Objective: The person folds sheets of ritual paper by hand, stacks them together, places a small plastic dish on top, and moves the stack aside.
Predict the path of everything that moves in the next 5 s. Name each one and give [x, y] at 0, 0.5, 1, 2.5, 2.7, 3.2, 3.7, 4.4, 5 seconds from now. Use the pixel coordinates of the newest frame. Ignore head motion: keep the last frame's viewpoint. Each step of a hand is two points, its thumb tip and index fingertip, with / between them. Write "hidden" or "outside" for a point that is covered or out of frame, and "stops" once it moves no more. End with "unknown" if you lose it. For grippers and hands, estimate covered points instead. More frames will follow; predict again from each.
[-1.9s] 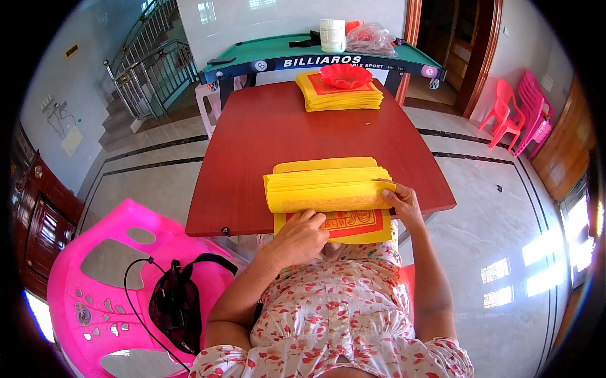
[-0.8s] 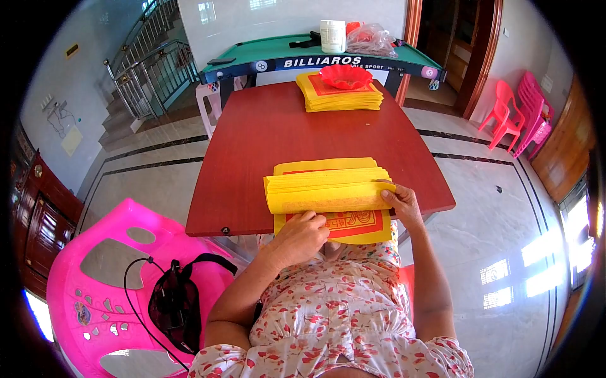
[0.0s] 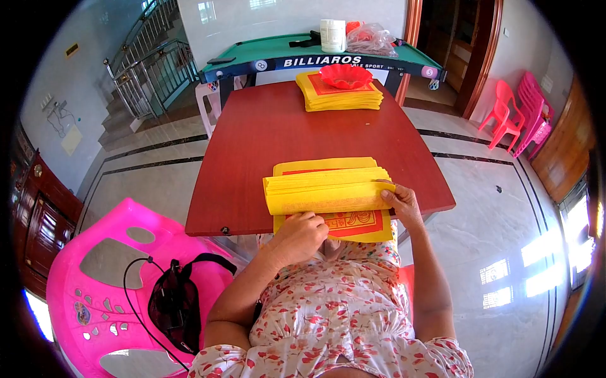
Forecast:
left hand: [322, 238]/[317, 235] [323, 237]/[318, 235] [324, 238]/[319, 235] [322, 239]/[321, 236] [323, 239]/[321, 236] [324, 235]/[315, 231] [285, 192]/[269, 207] [326, 243]/[329, 230] [320, 249]/[336, 227]

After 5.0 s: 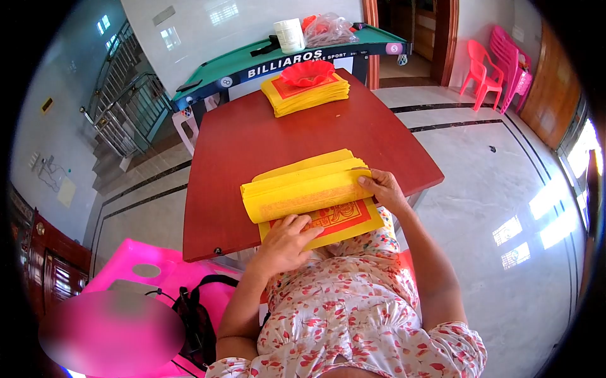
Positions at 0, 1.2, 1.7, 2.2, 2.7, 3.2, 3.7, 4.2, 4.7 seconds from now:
thin sheaf of yellow and red ritual paper: [311, 197] [309, 193] [304, 166] [308, 186] [307, 188] [318, 185] [314, 145] [303, 154] [255, 100]
left hand: [309, 252]/[320, 227] [286, 216]/[276, 217] [244, 196]/[236, 200] [244, 194]/[275, 194] [275, 220]/[280, 204] [284, 220]/[287, 203] [288, 174]/[283, 154] [271, 179]/[275, 172] [225, 139]/[224, 132]
right hand: [360, 177]/[355, 177] [374, 213]/[359, 187] [371, 176]/[366, 170] [372, 193]/[366, 182] [377, 168]/[370, 164] [368, 179]/[362, 173] [361, 143]/[357, 136] [341, 141]/[338, 141] [322, 81]/[319, 88]

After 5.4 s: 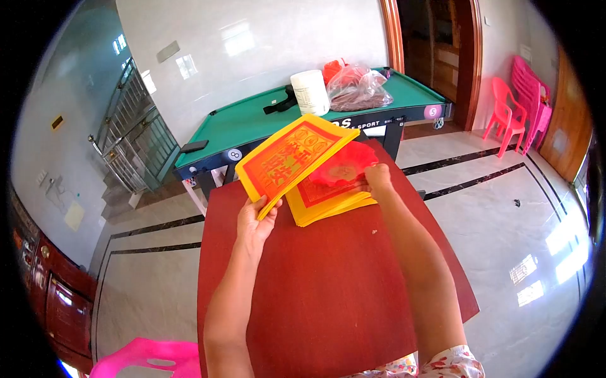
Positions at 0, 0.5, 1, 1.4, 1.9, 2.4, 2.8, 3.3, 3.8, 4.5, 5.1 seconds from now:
thin sheaf of yellow and red ritual paper: [292, 158] [330, 175] [331, 187] [331, 184] [331, 185] [330, 183] [327, 183] [305, 185] [253, 193] [241, 194] [241, 194]
thick stack of yellow and red ritual paper: [329, 197] [329, 197] [329, 197] [329, 197] [338, 201] [337, 200] [333, 198] [311, 200] [258, 206] [246, 208] [246, 208]
red scalloped plastic dish: [345, 165] [413, 143] [326, 173] [324, 172] [324, 172] [324, 173] [320, 172] [296, 174] [241, 185] [228, 187] [228, 187]
left hand: [262, 195]/[263, 187] [298, 195]/[299, 189] [299, 195]/[301, 191] [291, 203]/[291, 205] [289, 208]/[297, 213] [296, 206]/[302, 209] [297, 205]/[301, 207] [275, 210]/[277, 210] [221, 219]/[224, 220] [219, 238]/[221, 237] [299, 371]/[310, 348]
right hand: [364, 167]/[361, 167] [436, 157]/[430, 157] [353, 170]/[349, 175] [398, 188]/[395, 190] [390, 180]/[387, 187] [384, 180]/[379, 189] [377, 178]/[375, 188] [347, 178]/[344, 184] [285, 193]/[287, 197] [336, 221]/[334, 218] [459, 287]/[467, 299]

